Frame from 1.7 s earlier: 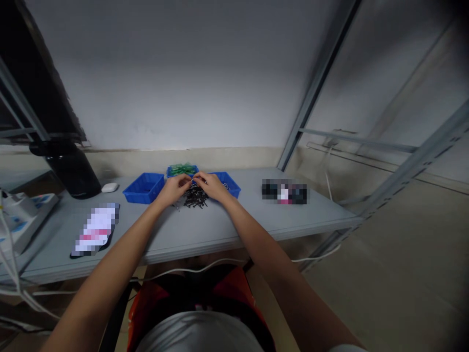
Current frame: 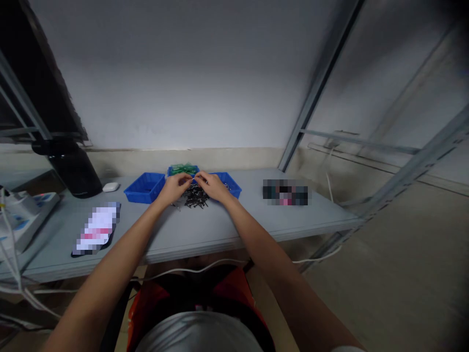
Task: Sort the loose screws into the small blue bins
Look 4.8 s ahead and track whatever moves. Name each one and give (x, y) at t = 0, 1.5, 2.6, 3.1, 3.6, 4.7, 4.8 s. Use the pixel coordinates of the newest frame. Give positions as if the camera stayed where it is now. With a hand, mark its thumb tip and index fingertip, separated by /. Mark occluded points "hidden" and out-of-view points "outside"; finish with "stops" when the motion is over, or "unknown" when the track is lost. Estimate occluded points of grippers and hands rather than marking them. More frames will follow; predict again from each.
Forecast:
small bunch of silver screws: (195, 179) (197, 179) (216, 174) (221, 185) hidden hidden hidden
left hand: (192, 180)/(194, 181) (191, 180)/(192, 181) (185, 184)/(187, 185) (176, 195)/(176, 199) (168, 194)/(175, 196) (189, 184)/(192, 184) (190, 183)/(193, 183)
right hand: (195, 178)/(194, 181) (196, 178)/(197, 185) (213, 170)/(213, 176) (220, 161)/(218, 165) (207, 169)/(206, 173) (196, 181)/(193, 182) (196, 181)/(193, 185)

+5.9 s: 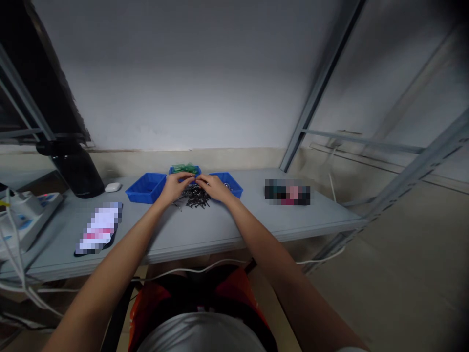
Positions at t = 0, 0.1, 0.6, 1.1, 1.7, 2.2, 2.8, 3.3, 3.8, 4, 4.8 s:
left hand: (193, 178)/(195, 178) (194, 178)/(195, 179) (194, 181)/(195, 182) (194, 181)/(196, 182) (194, 180)/(194, 181) (194, 182)/(194, 183) (190, 177)/(192, 178) (188, 177)/(190, 178) (192, 186)/(194, 188) (191, 186)/(193, 188) (188, 180)/(190, 180)

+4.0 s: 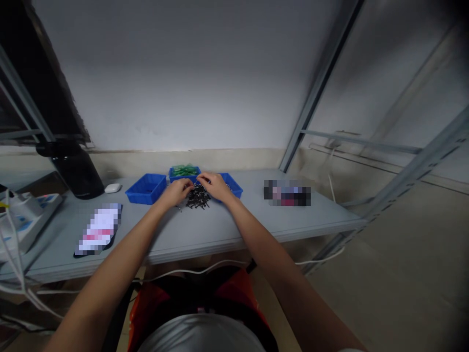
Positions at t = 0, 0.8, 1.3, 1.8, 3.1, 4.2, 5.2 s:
left hand: (191, 187)/(193, 189) (188, 181)/(190, 181) (191, 180)/(193, 181) (188, 180)/(190, 180) (191, 178)/(193, 179) (188, 182)/(191, 183) (192, 179)/(193, 178)

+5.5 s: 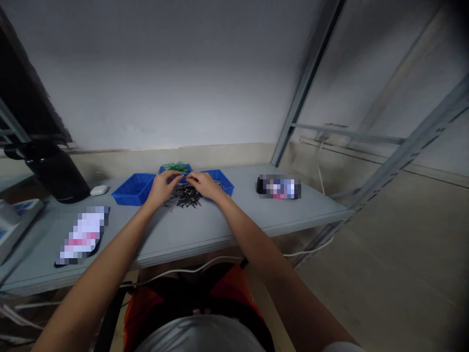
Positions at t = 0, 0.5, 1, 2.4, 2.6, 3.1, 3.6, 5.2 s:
small bunch of silver screws: (187, 178) (184, 180) (187, 176) (189, 174) (191, 174) (187, 182) (190, 174) (196, 171)
left hand: (181, 177)/(182, 176) (182, 178)/(181, 178) (182, 180)/(183, 180) (180, 180)/(182, 179) (179, 179)/(180, 178) (181, 178)/(183, 179) (182, 182)/(184, 183) (174, 199)/(176, 203)
right hand: (186, 179)/(183, 182) (185, 181)/(182, 183) (186, 176)/(185, 180) (188, 175)/(187, 179) (190, 174)/(188, 178) (189, 184)/(185, 187) (189, 174)/(187, 177) (196, 172)/(193, 171)

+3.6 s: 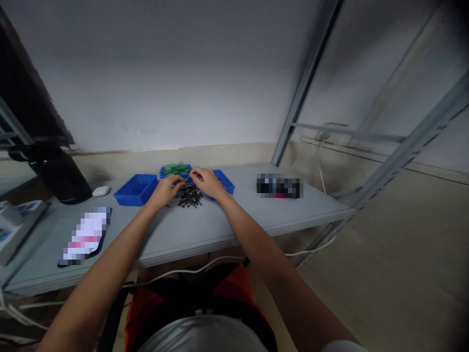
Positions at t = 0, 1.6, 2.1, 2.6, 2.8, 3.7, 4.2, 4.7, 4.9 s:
small bunch of silver screws: (191, 174) (197, 171) (207, 172) (197, 171) (193, 173) (188, 180) (189, 180) (188, 181) (192, 176)
left hand: (184, 183)/(185, 184) (176, 199)/(177, 203) (172, 201)/(172, 204) (171, 199)/(173, 201) (177, 192)/(179, 193) (184, 184)/(185, 183) (179, 179)/(182, 179) stops
right hand: (191, 175)/(188, 178) (197, 172)/(194, 172) (199, 168)/(199, 163) (193, 171)/(192, 171) (190, 176)/(189, 175) (189, 180)/(187, 184) (190, 182)/(188, 185) (190, 181)/(186, 185) (190, 176)/(188, 180)

